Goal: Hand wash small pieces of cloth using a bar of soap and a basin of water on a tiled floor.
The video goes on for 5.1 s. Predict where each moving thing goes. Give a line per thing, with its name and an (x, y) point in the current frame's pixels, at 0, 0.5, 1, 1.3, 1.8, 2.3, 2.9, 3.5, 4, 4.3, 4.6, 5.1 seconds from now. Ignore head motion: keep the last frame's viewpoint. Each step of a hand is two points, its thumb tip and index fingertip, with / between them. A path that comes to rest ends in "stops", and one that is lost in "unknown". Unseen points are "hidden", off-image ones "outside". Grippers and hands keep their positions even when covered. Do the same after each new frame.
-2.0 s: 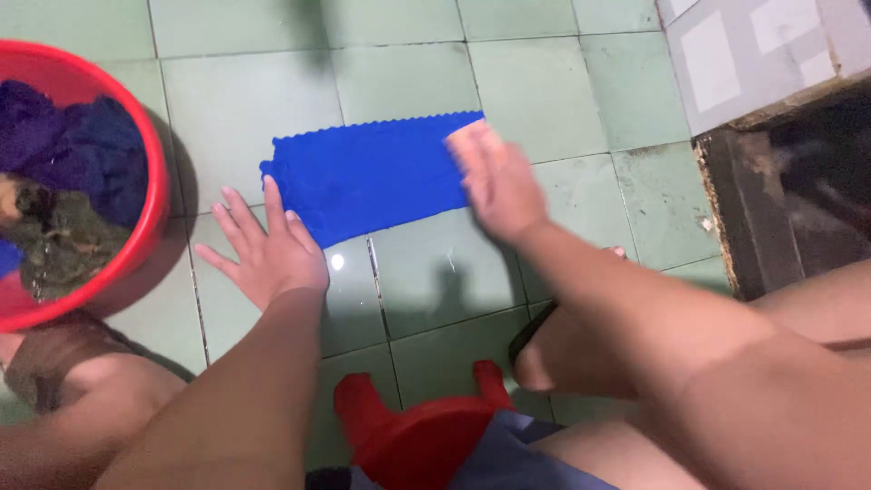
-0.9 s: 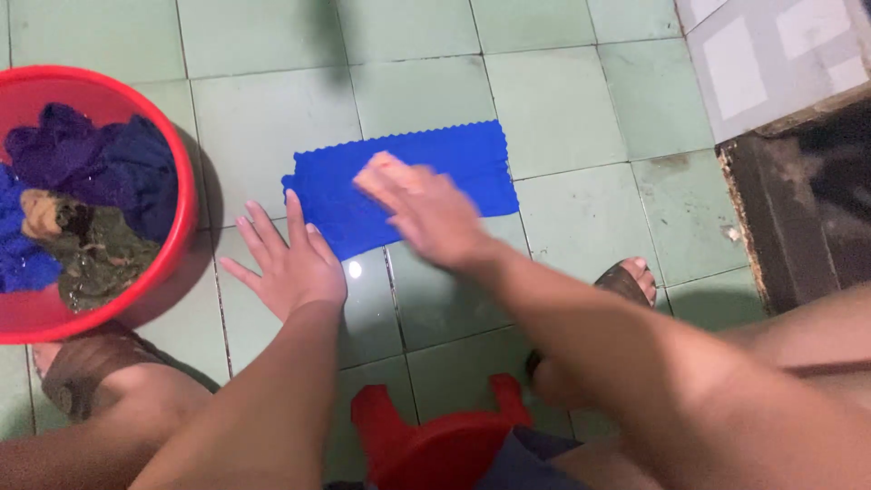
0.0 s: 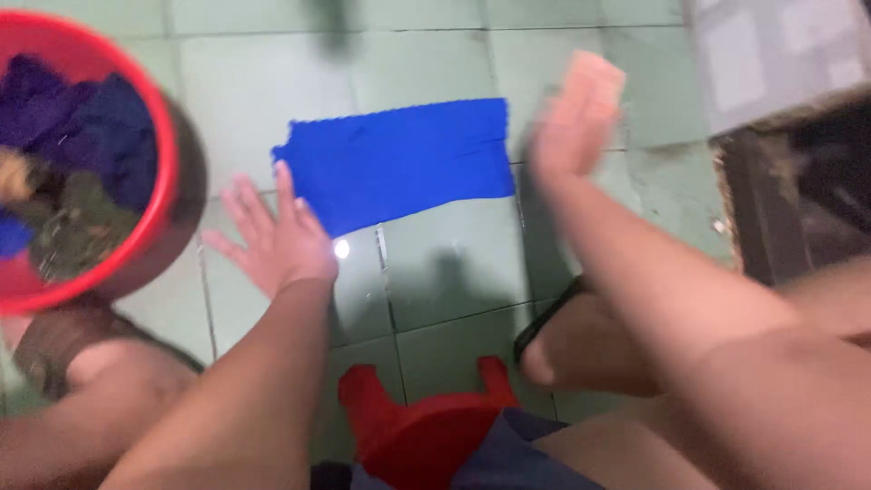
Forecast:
bright blue cloth with scalloped edge: (399, 163) (399, 163) (404, 170) (411, 174) (412, 109) (402, 202) stops
orange rectangular scrub brush: (589, 98) (597, 150) (548, 153) (548, 153) (548, 153) (548, 153) (548, 153) (548, 153) (521, 137) (400, 149) (436, 170) (366, 157)
left hand: (302, 204)/(278, 164) (305, 206)/(284, 162) (357, 226)/(339, 202) (356, 234)/(357, 225) (278, 104)/(280, 105) (293, 154)/(280, 138) (368, 203)/(344, 158) (369, 206)/(344, 160) (452, 95)/(411, 93) (435, 111)/(371, 111) (454, 179)/(433, 132) (394, 156)/(356, 152)
right hand: (573, 82)/(560, 90) (572, 155)/(603, 121) (479, 218)/(475, 193) (493, 196)/(496, 189) (496, 63)/(489, 66) (464, 106)/(455, 96) (384, 199)/(392, 145) (398, 189)/(406, 135) (513, 127)/(523, 140) (470, 124)/(452, 118) (451, 180)/(456, 134) (462, 182)/(473, 139)

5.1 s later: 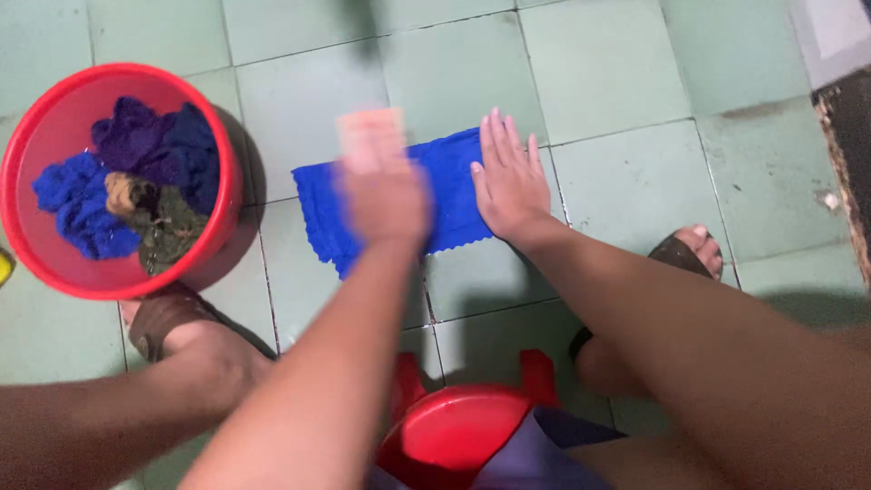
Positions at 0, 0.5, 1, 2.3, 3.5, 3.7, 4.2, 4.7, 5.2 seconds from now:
bright blue cloth with scalloped edge: (419, 199) (419, 199) (419, 199) (419, 199) outside (439, 199) (407, 207) (394, 118) (373, 58)
orange rectangular scrub brush: (374, 152) (299, 194) (290, 200) (262, 235) (241, 250) stops
left hand: (400, 148)/(365, 148) (344, 186)/(305, 155) (335, 184)/(296, 152) (307, 231)/(260, 188) outside (426, 137)/(403, 136) (432, 204)/(446, 185) (387, 153)/(367, 154) (378, 136)/(338, 67)
right hand: (478, 166)/(487, 118) (478, 163)/(485, 115) (476, 162)/(483, 113) (471, 159)/(475, 106) (447, 49)/outside (482, 198)/(495, 182) (482, 176)/(399, 58) (421, 158)/(469, 157) (393, 97)/(439, 101)

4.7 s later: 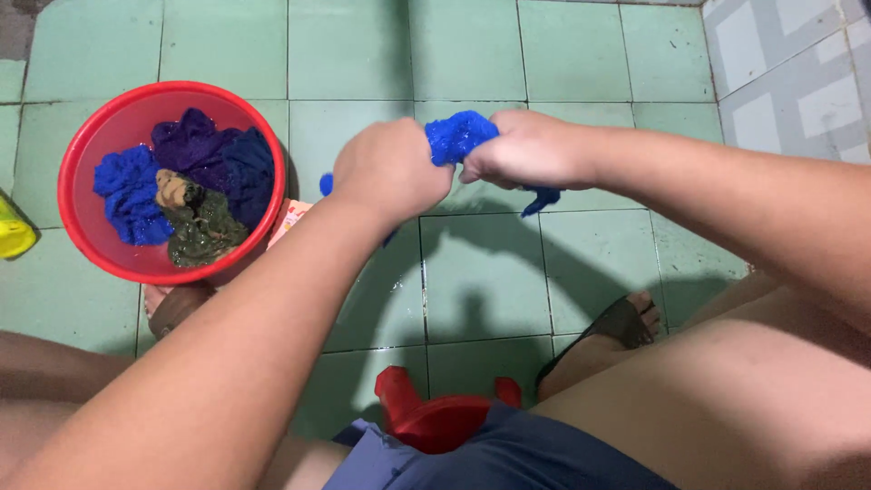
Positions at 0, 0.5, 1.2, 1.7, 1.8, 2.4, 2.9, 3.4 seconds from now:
bright blue cloth with scalloped edge: (453, 142) (461, 96) (423, 151) (434, 210) (430, 209) (432, 186) (330, 173) (171, 159)
left hand: (439, 167)/(420, 166) (441, 150)/(422, 98) (470, 145)/(432, 134) (478, 239)/(474, 216) (463, 236)/(451, 218) (437, 187)/(423, 165) (374, 202)/(323, 143) (159, 143)/(174, 163)
right hand: (468, 173)/(504, 177) (467, 122)/(500, 130) (481, 80)/(426, 157) (474, 191)/(402, 117) (477, 189)/(460, 155) (444, 223)/(473, 195) (357, 172)/(367, 156) (269, 199)/(240, 151)

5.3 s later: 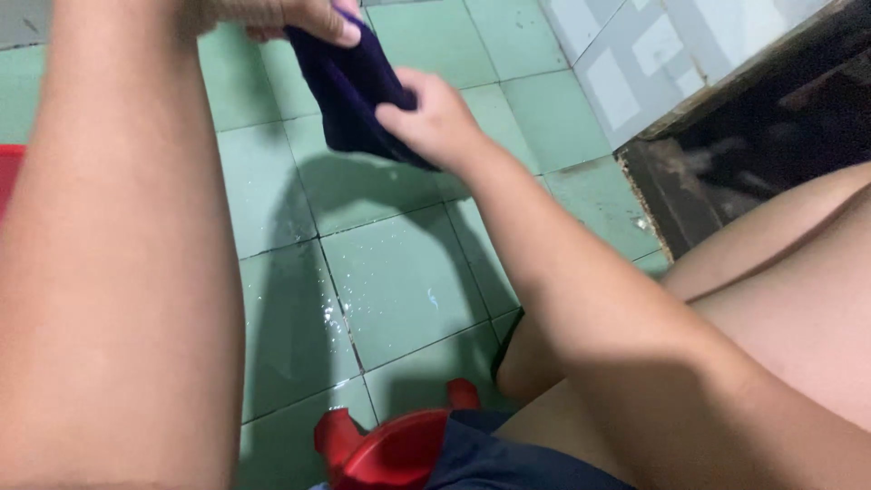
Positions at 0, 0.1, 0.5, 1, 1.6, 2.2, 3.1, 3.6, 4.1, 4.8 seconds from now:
orange rectangular scrub brush: (212, 270) (212, 270) (212, 270) (212, 270) (212, 270) (212, 270) (206, 271) (203, 271) (318, 164) (250, 170)
dark purple cloth: (357, 93) (361, 91) (332, 120) (364, 46) (392, 206) (349, 100) (366, 205) stops
right hand: (383, 112)/(371, 88) (406, 132)/(396, 110) (401, 127)/(410, 126) (438, 64)/(440, 36) (438, 199)/(435, 180) (443, 120)/(436, 110) (434, 322)/(449, 308) (384, 245)/(397, 195) (395, 236)/(407, 191) (394, 232)/(407, 190)

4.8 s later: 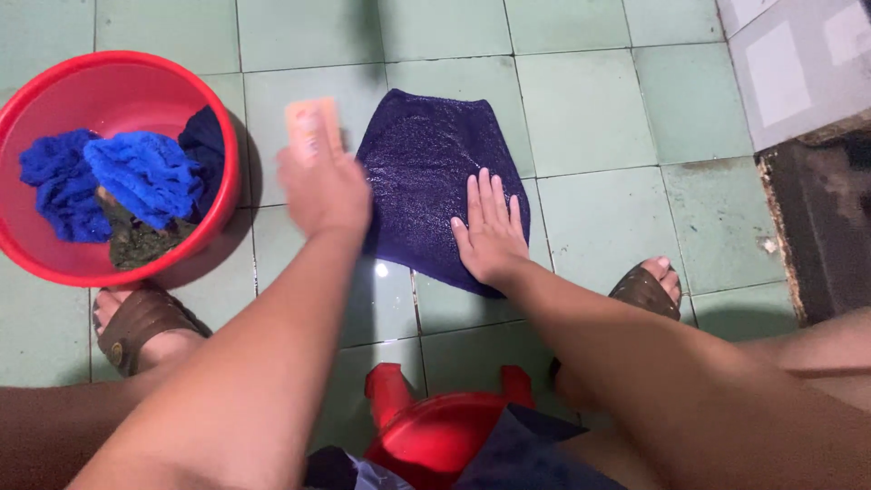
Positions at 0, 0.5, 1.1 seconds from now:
orange rectangular scrub brush: (316, 140) (366, 174) (271, 170)
left hand: (351, 155)/(322, 125) (380, 208)/(388, 157) (315, 184)/(291, 140)

